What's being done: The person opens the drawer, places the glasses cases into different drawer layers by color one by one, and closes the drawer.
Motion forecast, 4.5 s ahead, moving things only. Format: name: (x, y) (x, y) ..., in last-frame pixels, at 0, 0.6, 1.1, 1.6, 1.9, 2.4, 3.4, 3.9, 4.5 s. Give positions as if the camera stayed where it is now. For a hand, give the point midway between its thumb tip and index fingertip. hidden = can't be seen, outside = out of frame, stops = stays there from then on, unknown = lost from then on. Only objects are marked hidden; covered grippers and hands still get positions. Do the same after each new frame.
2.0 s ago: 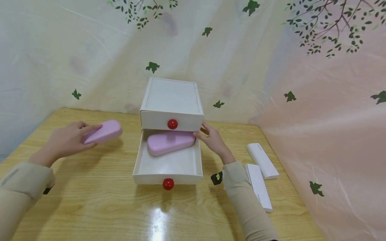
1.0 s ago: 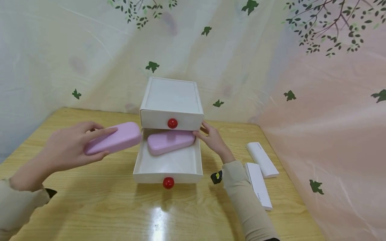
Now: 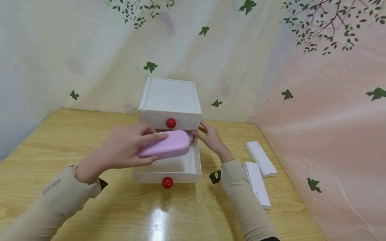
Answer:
pink glasses case: (163, 145) (170, 153) (168, 157) (168, 157) (168, 156) stops
left hand: (162, 149) (173, 155) (174, 160) (176, 159) (176, 158) (176, 157) (176, 157) (178, 159) (171, 175)

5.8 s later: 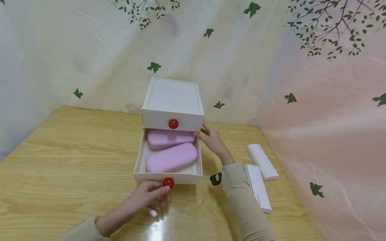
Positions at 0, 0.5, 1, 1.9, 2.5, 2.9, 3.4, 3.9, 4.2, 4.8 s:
white drawer with red knob: (169, 169) (169, 166) (169, 161) (174, 153) (172, 144) (172, 141) stops
left hand: (171, 192) (171, 186) (173, 179) (179, 166) (175, 153) (174, 147) (175, 145) (175, 144) (175, 146) (168, 144)

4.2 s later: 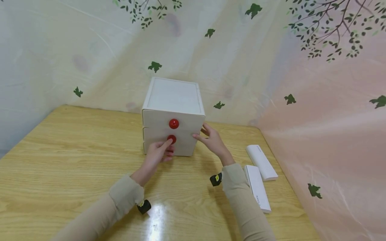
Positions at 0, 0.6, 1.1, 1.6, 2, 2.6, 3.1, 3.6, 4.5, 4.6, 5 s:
white drawer with red knob: (170, 150) (170, 150) (170, 150) (170, 150) (170, 150) (170, 150) (169, 149) (169, 149) (168, 156) (168, 157) (167, 162)
left hand: (173, 143) (167, 140) (150, 116) (155, 103) stops
right hand: (195, 127) (196, 129) (196, 131) (196, 144) (191, 153) (173, 156) (170, 151) (171, 149) (168, 164) (168, 166) (167, 175)

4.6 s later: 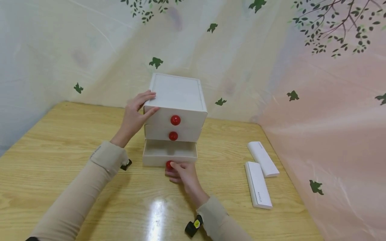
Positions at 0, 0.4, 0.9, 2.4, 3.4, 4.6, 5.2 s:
white drawer with red knob: (170, 155) (169, 160) (169, 165) (169, 170) stops
white glasses case: (258, 185) (258, 185) (258, 185) (258, 185) (259, 184) (241, 169) (209, 164)
right hand: (170, 164) (170, 172) (169, 181) (203, 191) (253, 182) (243, 173) (212, 169)

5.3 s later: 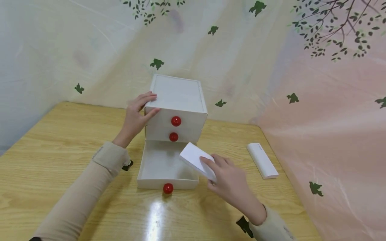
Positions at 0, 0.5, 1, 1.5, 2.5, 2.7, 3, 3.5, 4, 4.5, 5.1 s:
white glasses case: (203, 165) (179, 159) (170, 160) (168, 160) (170, 152) stops
right hand: (206, 168) (183, 164) (173, 163) (171, 163) (174, 152) (175, 154) (189, 156) (222, 155) (250, 155) (259, 158) (260, 159)

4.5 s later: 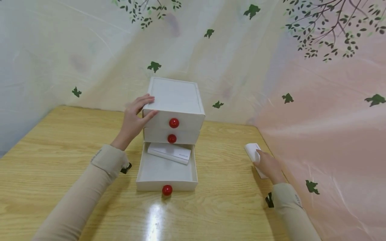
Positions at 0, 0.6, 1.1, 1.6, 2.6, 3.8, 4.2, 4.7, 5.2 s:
white glasses case: (259, 161) (259, 161) (254, 161) (242, 159) (192, 160) (166, 168) stops
right hand: (256, 157) (257, 158) (252, 159) (241, 160) (195, 163) (167, 170) (167, 172) (174, 166) (174, 189)

